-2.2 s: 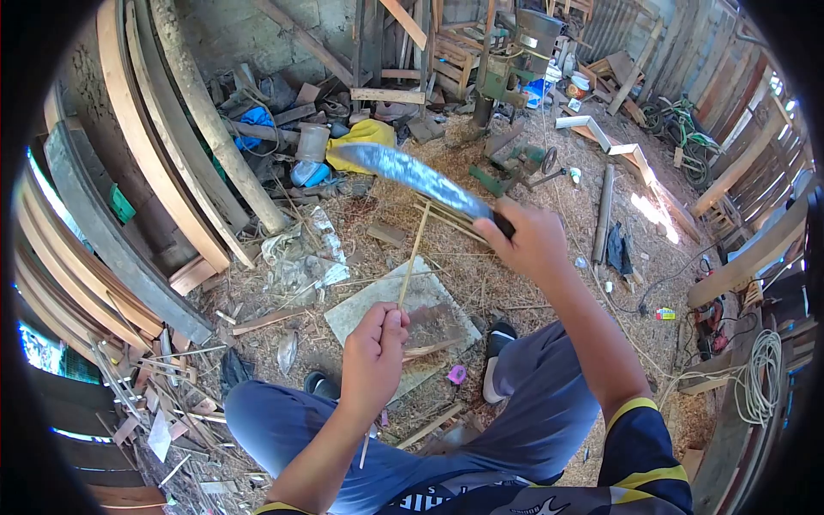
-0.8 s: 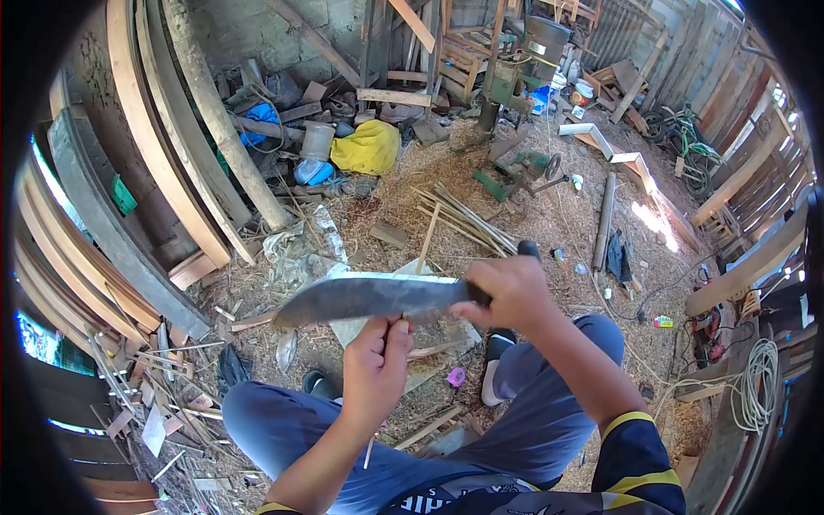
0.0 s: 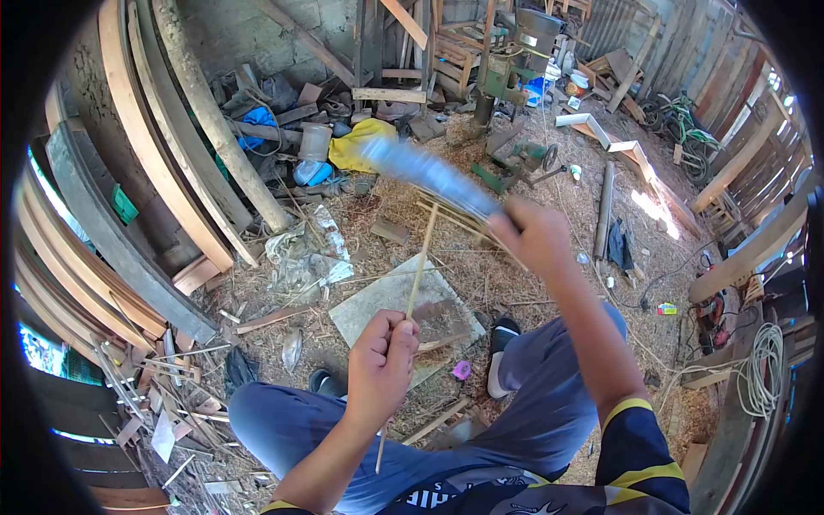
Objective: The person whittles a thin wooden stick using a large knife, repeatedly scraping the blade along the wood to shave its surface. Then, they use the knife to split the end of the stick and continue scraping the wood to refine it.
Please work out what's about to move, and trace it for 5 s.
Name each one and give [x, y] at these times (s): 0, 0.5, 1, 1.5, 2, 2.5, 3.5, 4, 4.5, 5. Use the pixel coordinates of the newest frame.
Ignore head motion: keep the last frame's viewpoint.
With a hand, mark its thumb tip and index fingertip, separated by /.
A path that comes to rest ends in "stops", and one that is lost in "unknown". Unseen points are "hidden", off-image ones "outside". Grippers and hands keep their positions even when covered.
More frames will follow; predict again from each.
large knife with black handle: [440, 182] [382, 304] [387, 311] [391, 302] [392, 282] [436, 190] [470, 149] [392, 276] [396, 303] [429, 203]
thin wooden stick: [409, 312] [404, 325] [412, 328] [416, 322] [411, 318] [416, 320] [425, 328] [413, 316] [422, 322] [420, 320]
left hand: [408, 324]/[415, 331] [403, 321]/[410, 327] [411, 325]/[416, 331] [414, 328]/[417, 332] [410, 326]/[412, 330] [417, 333]/[417, 339] [425, 343]/[423, 348] [404, 324]/[415, 330] [418, 326]/[428, 331] [419, 331]/[427, 337]
right hand: [483, 226]/[511, 223] [441, 313]/[471, 291] [446, 314]/[475, 292] [451, 310]/[483, 288] [452, 303]/[483, 280] [482, 247]/[510, 242] [504, 214]/[523, 218] [459, 300]/[488, 281] [450, 314]/[482, 290] [487, 252]/[514, 246]

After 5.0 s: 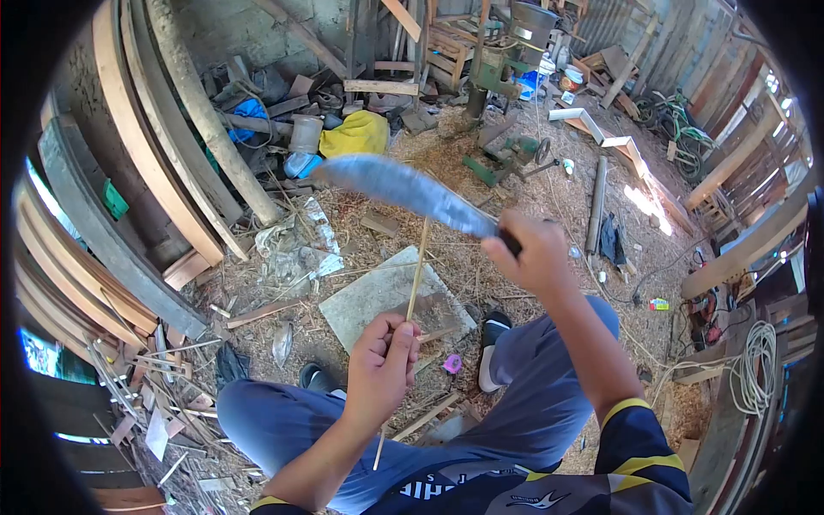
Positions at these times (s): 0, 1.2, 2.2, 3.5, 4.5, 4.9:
large knife with black handle: [418, 194] [411, 190] [368, 305] [393, 221] [405, 187] [401, 199]
thin wooden stick: [409, 314] [407, 306] [398, 318] [400, 305] stops
left hand: [408, 325]/[416, 332] [408, 317]/[410, 320] [400, 313]/[410, 327] [401, 313]/[403, 320] stops
right hand: [477, 245]/[505, 239] [469, 239]/[502, 234] [423, 313]/[453, 283] [451, 254]/[484, 243] [462, 232]/[493, 226] [454, 238]/[482, 229]

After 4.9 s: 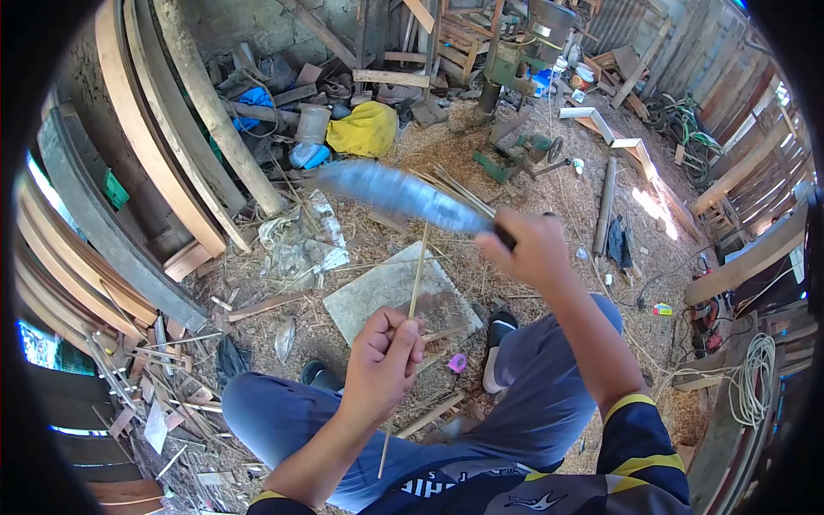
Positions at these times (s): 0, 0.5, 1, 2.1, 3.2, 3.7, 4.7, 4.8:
large knife with black handle: [418, 200] [400, 264] [390, 298] [389, 305] [401, 245] [445, 175] [470, 149] [472, 148]
thin wooden stick: [412, 312] [410, 310] [408, 316] [415, 321] [408, 314] [412, 313] [430, 305] [437, 306]
left hand: [414, 322]/[417, 327] [413, 320]/[412, 327] [411, 322]/[410, 328] [417, 324]/[413, 333] [410, 322]/[407, 331] [414, 324]/[412, 332] [428, 314]/[432, 322] [435, 314]/[439, 321]
right hand: [474, 243]/[502, 235] [455, 280]/[488, 260] [449, 300]/[481, 278] [447, 309]/[480, 284] [465, 277]/[499, 263] [492, 230]/[517, 231] [457, 239]/[463, 239] [459, 238]/[466, 240]

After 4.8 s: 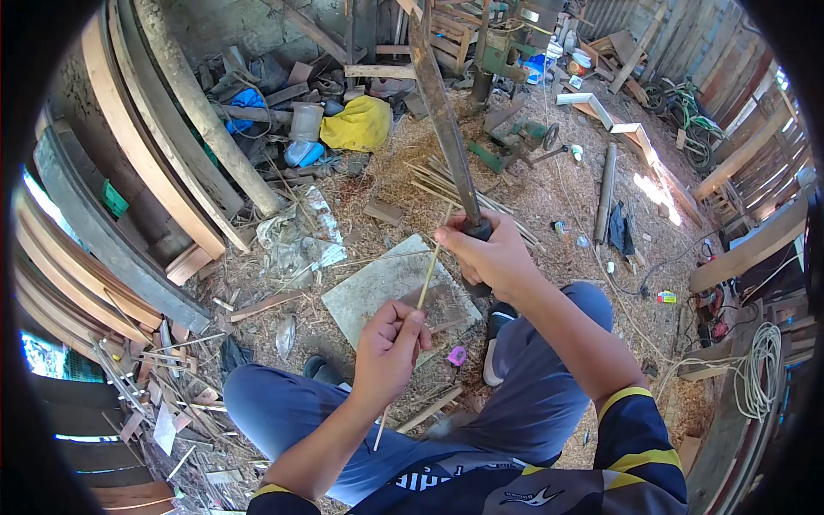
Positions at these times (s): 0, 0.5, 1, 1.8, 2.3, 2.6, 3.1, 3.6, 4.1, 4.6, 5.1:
large knife with black handle: [448, 139] [514, 131] [421, 221] [392, 253] [393, 259] [429, 237] [443, 236] [416, 280] [386, 278] [373, 292] [382, 296]
thin wooden stick: [420, 303] [426, 272] [350, 248] [311, 271] [320, 280] [350, 287] [398, 296] [402, 293] [395, 301] [415, 310] [418, 314]
left hand: [418, 311]/[423, 318] [422, 280]/[434, 281] [354, 260]/[360, 251] [246, 250]/[263, 222] [253, 258]/[257, 245] [320, 263]/[319, 256] [380, 277]/[380, 270] [378, 280]/[378, 269] [380, 303]/[376, 295] [387, 319]/[384, 312] [391, 328]/[389, 324]
right hand: [438, 233]/[446, 235] [484, 210]/[490, 212] [427, 302]/[430, 299] [417, 334]/[421, 334] [419, 327]/[427, 325] [438, 295]/[445, 301] [448, 298]/[456, 300] [438, 308]/[422, 332] [418, 325]/[410, 347] [414, 340]/[414, 355] [418, 338]/[415, 354]

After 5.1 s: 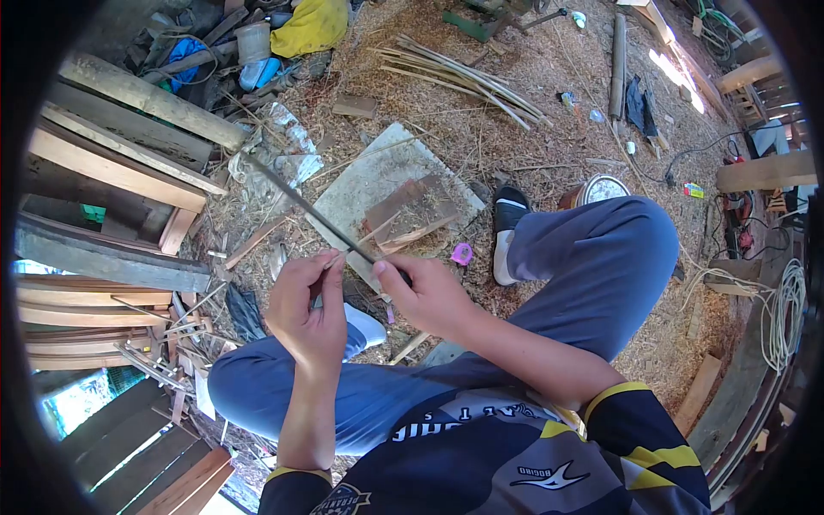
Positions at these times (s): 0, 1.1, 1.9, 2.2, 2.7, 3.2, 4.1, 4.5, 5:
thin wooden stick: [366, 238] [359, 246] [354, 245] [351, 242] [353, 245] [350, 244] [365, 247] stops
left hand: [333, 264]/[327, 261] [337, 273]/[329, 269] [335, 272]/[326, 269] [330, 271]/[320, 269] [336, 271]/[326, 269] [330, 267]/[322, 268] [341, 279]/[337, 274] stops
right hand: [375, 268]/[382, 284] [375, 275]/[386, 291] [381, 265]/[394, 286] [381, 270]/[396, 291] [380, 274]/[396, 294] [391, 270]/[401, 281] [387, 277]/[399, 293] [387, 277]/[400, 294] [390, 272]/[405, 289]

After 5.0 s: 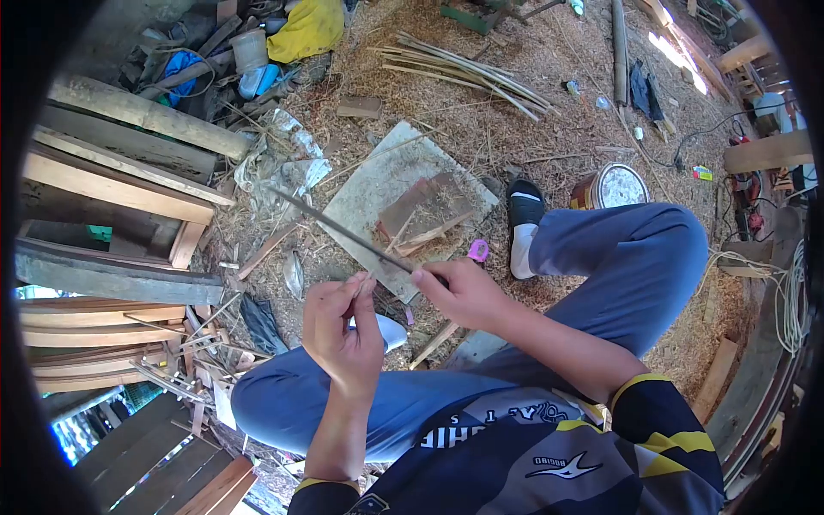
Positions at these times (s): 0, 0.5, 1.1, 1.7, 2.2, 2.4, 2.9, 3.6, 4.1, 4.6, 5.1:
large knife with black handle: [352, 237] [366, 230] [376, 226] [383, 214] [338, 243] [341, 236] [342, 231] [367, 220] [401, 201] [398, 169] [395, 173]
thin wooden stick: [386, 250] [381, 250] [379, 251] [364, 250] [385, 245] [387, 243] [386, 241] [375, 245] [347, 245] stops
left hand: [365, 282]/[355, 281] [355, 283]/[345, 277] [350, 285]/[344, 277] [335, 276]/[327, 273] [354, 273]/[344, 273] [356, 270]/[347, 271] [354, 269]/[347, 272] [356, 262]/[344, 271] [321, 257]/[314, 261] stops
right hand: [413, 277]/[428, 293] [420, 269]/[437, 286] [427, 262]/[434, 272] [428, 253]/[439, 278] [404, 285]/[417, 299] [409, 278]/[418, 291] [411, 270]/[424, 287] [418, 259]/[434, 279] [431, 234]/[438, 263] [407, 225]/[414, 217] [403, 222]/[412, 217]

